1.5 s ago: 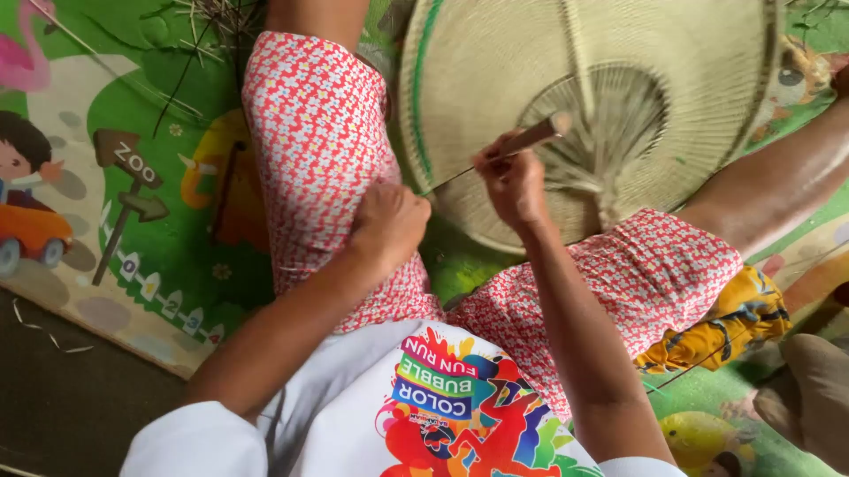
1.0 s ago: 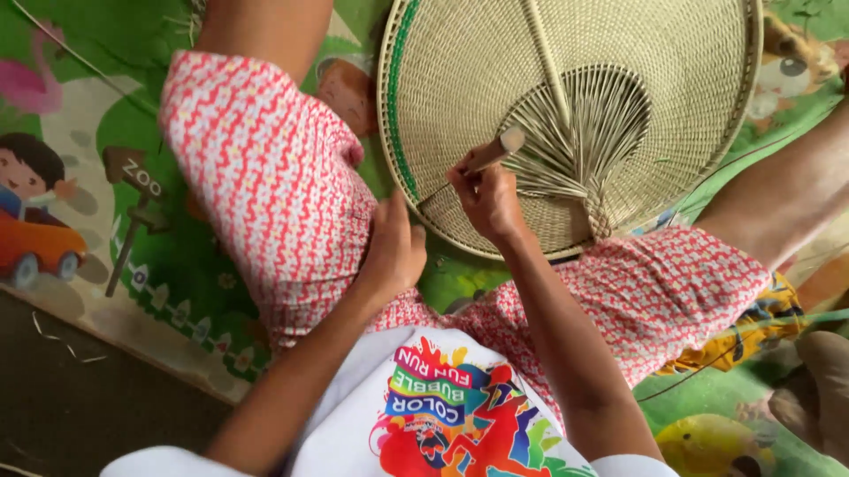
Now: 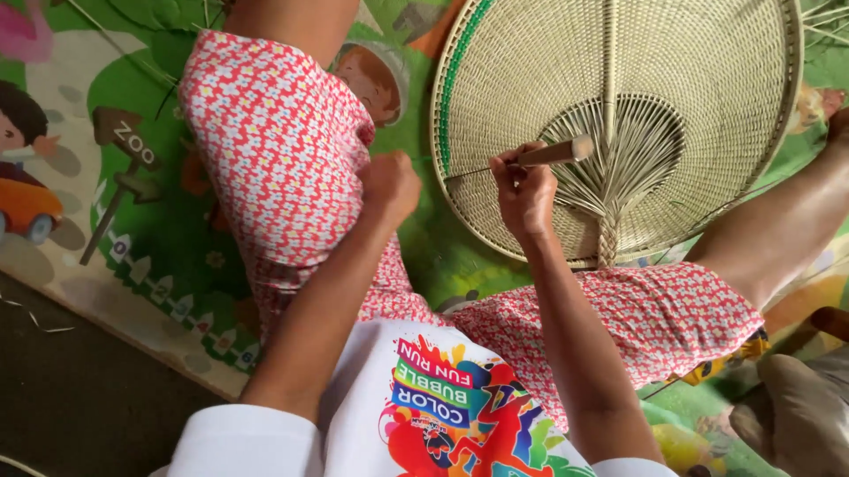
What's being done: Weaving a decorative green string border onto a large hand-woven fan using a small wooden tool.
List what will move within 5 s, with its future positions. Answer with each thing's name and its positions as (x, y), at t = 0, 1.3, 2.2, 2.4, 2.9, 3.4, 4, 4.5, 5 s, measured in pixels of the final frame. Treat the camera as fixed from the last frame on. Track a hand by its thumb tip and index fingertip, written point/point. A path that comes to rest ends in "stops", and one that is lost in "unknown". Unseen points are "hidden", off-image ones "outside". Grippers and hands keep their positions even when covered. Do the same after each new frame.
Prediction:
large woven hand fan: (610, 95) (609, 93) (509, 69) (495, 68) (534, 106) stops
curved knife with wooden handle: (520, 159) (469, 292) stops
small pointed wooden stick: hidden hidden hidden hidden hidden hidden (193, 175) (506, 260) (552, 254)
long green string: (723, 205) (682, 226) (520, 375) (513, 373) (472, 241) (321, 147) (321, 147) (321, 147) (319, 133)
left hand: (401, 176)/(399, 176) (434, 163)/(435, 170) (483, 238)/(481, 236) (506, 210)/(502, 219) outside (91, 24)/(95, 32) (190, 143)/(191, 145) (506, 263)/(504, 261) (430, 232)/(435, 224)
right hand: (497, 159)/(515, 157) (564, 239)/(596, 220) (627, 150)/(673, 132) (579, 182)/(582, 187) (540, 274)/(536, 272) (687, 278)/(673, 294) outside/(474, 449) (519, 262)/(493, 268) (533, 233)/(537, 223)

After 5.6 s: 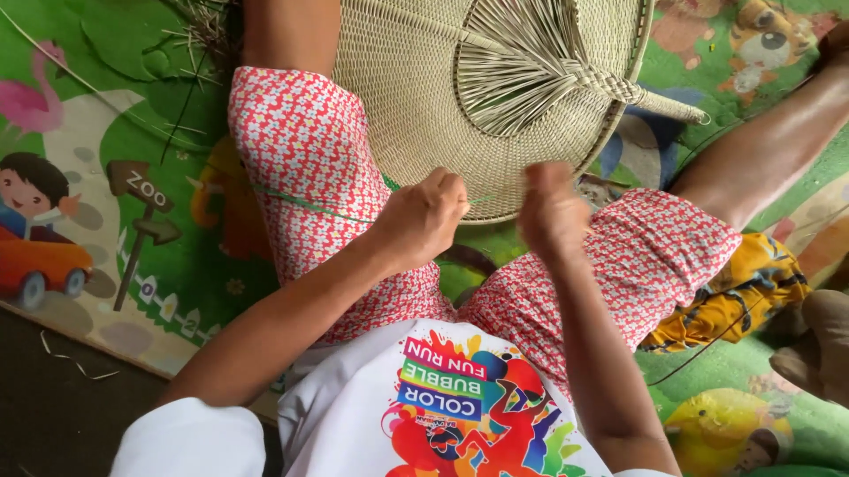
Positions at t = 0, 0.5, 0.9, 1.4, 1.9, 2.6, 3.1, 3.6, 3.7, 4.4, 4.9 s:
large woven hand fan: (480, 66) (480, 66) (480, 66) (474, 73) (474, 58) (489, 86) stops
small pointed wooden stick: (527, 209) (506, 203) (548, 231) (547, 209) (593, 188) (503, 211) (547, 202) (521, 223) (515, 220) (504, 225) (493, 225)
long green string: (325, 209) (320, 195) (309, 197) (290, 163) (290, 163) (274, 165) (275, 158) (295, 162) (293, 154) (309, 135) (309, 135)
left hand: (452, 206)/(450, 206) (461, 191)/(460, 198) (431, 185)/(424, 187) (435, 237)/(431, 233) (449, 252)/(448, 245) (467, 222)/(466, 219) (395, 170)/(388, 179) (436, 201)/(430, 201) (445, 200)/(440, 199) (445, 250)/(446, 240) (444, 251)/(445, 242)
right hand: (536, 190)/(534, 167) (475, 208)/(477, 205) (526, 200)/(526, 209) (530, 215)/(559, 206) (549, 201)/(571, 185) (478, 224)/(479, 206) (549, 198)/(536, 205) (539, 233)/(534, 227) (535, 234)/(532, 227) (531, 241)/(516, 232) (520, 250)/(506, 234)

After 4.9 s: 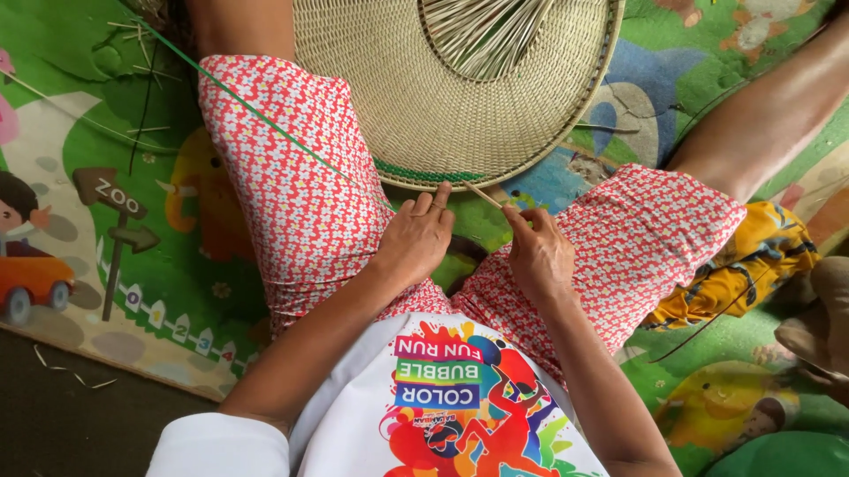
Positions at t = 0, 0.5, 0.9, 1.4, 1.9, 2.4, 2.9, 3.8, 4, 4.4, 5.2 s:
small pointed wooden stick: (490, 200) (488, 195) (491, 194) (491, 194) (503, 194) (517, 194) (509, 183) (502, 175) stops
left hand: (440, 230)/(440, 220) (437, 231)/(440, 221) (437, 231)/(439, 220) (438, 230)/(439, 220) (438, 231)/(440, 220) (438, 231)/(441, 221) (443, 223)/(444, 217) (453, 212)/(454, 206) (453, 212)/(455, 206) stops
right hand: (520, 225)/(505, 209) (519, 223)/(502, 206) (522, 222)/(508, 204) (523, 222)/(508, 205) (532, 224)/(521, 205) (550, 221)/(534, 205) (537, 192)/(527, 186) (530, 178)/(525, 177) (531, 178)/(523, 175) (532, 177)/(524, 177) (523, 183)/(525, 171)

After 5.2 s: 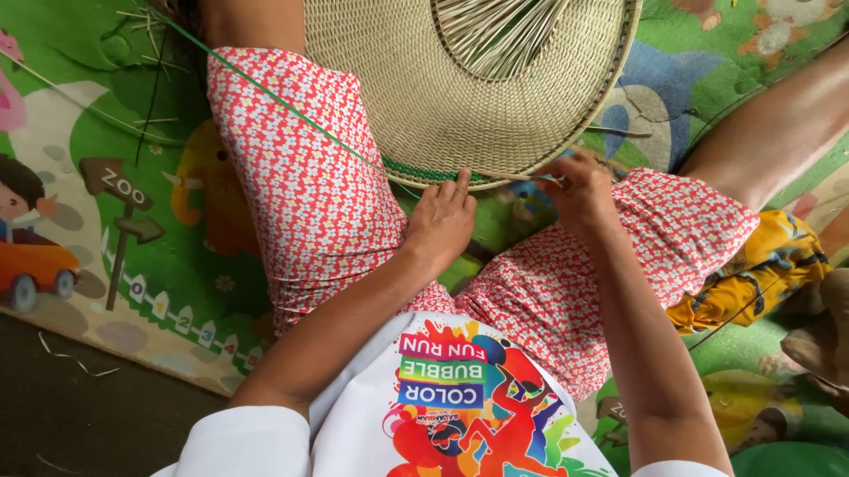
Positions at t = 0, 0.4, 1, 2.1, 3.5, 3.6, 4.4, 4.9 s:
small pointed wooden stick: (515, 176) (517, 172) (515, 169) (519, 169) (570, 129) (570, 129) (581, 119) (479, 161)
long green string: (292, 109) (292, 109) (315, 87) (331, 93) (342, 86) (343, 86) (342, 85) (323, 87)
left hand: (468, 211)/(464, 203) (466, 212)/(465, 204) (458, 174)/(446, 177) (455, 163)/(449, 168) (470, 166)/(461, 166) stops
right hand: (533, 186)/(535, 174) (538, 178)/(558, 167) (537, 175)/(558, 168) (539, 171)/(560, 168) (589, 141)/(613, 153) (589, 142)/(615, 153) (591, 140)/(602, 146) (481, 176)/(489, 177)

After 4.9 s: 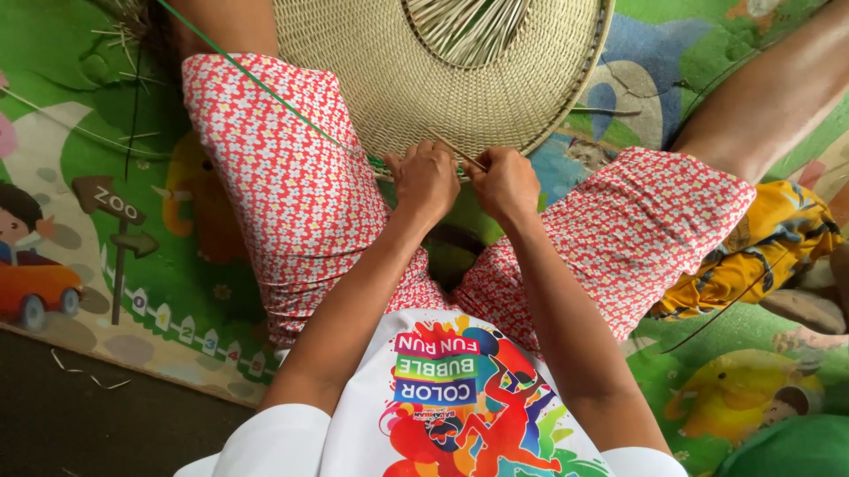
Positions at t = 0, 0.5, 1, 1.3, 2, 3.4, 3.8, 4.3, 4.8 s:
small pointed wooden stick: (463, 155) (533, 157) (514, 162) (501, 163) (497, 163) (497, 163) (496, 162) (514, 145) (521, 134)
long green string: (276, 97) (294, 92) (291, 85) (290, 80) (293, 73) (309, 78) stops
left hand: (452, 165)/(446, 162) (489, 186)/(498, 173) (449, 167)/(447, 166) (450, 174)/(449, 167) (444, 165)/(445, 170) (447, 161)/(443, 166) stops
right hand: (466, 170)/(475, 170) (514, 182)/(517, 189) (535, 157)/(561, 162) (516, 161)/(547, 163) (515, 164)/(538, 162) (513, 162)/(536, 160) (512, 163)/(535, 160) (529, 142)/(548, 152) (537, 139)/(558, 148)

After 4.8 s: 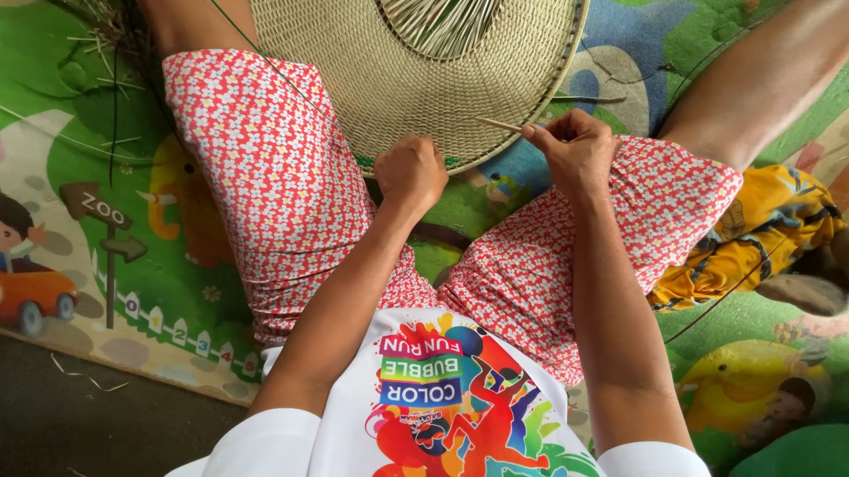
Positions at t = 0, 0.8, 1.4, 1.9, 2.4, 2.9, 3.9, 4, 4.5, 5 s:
small pointed wooden stick: (507, 126) (507, 123) (509, 124) (505, 123) (492, 153) (488, 153) (490, 151) (491, 152) (495, 149) (492, 107)
left hand: (435, 158)/(429, 159) (446, 161)/(437, 161) (437, 155)/(432, 154) (451, 161)/(442, 159) (435, 158)/(432, 157) (440, 158)/(435, 158) (439, 153)/(436, 152) (441, 153)/(438, 152) (456, 159)/(442, 151) (448, 157)/(436, 155)
right hand: (524, 130)/(546, 139) (526, 129)/(546, 137) (525, 128)/(546, 136) (527, 128)/(546, 135) (510, 153)/(539, 147) (502, 148)/(536, 140) (502, 148)/(541, 137) (503, 148)/(542, 137) (510, 145)/(547, 137) (480, 150)/(489, 145)

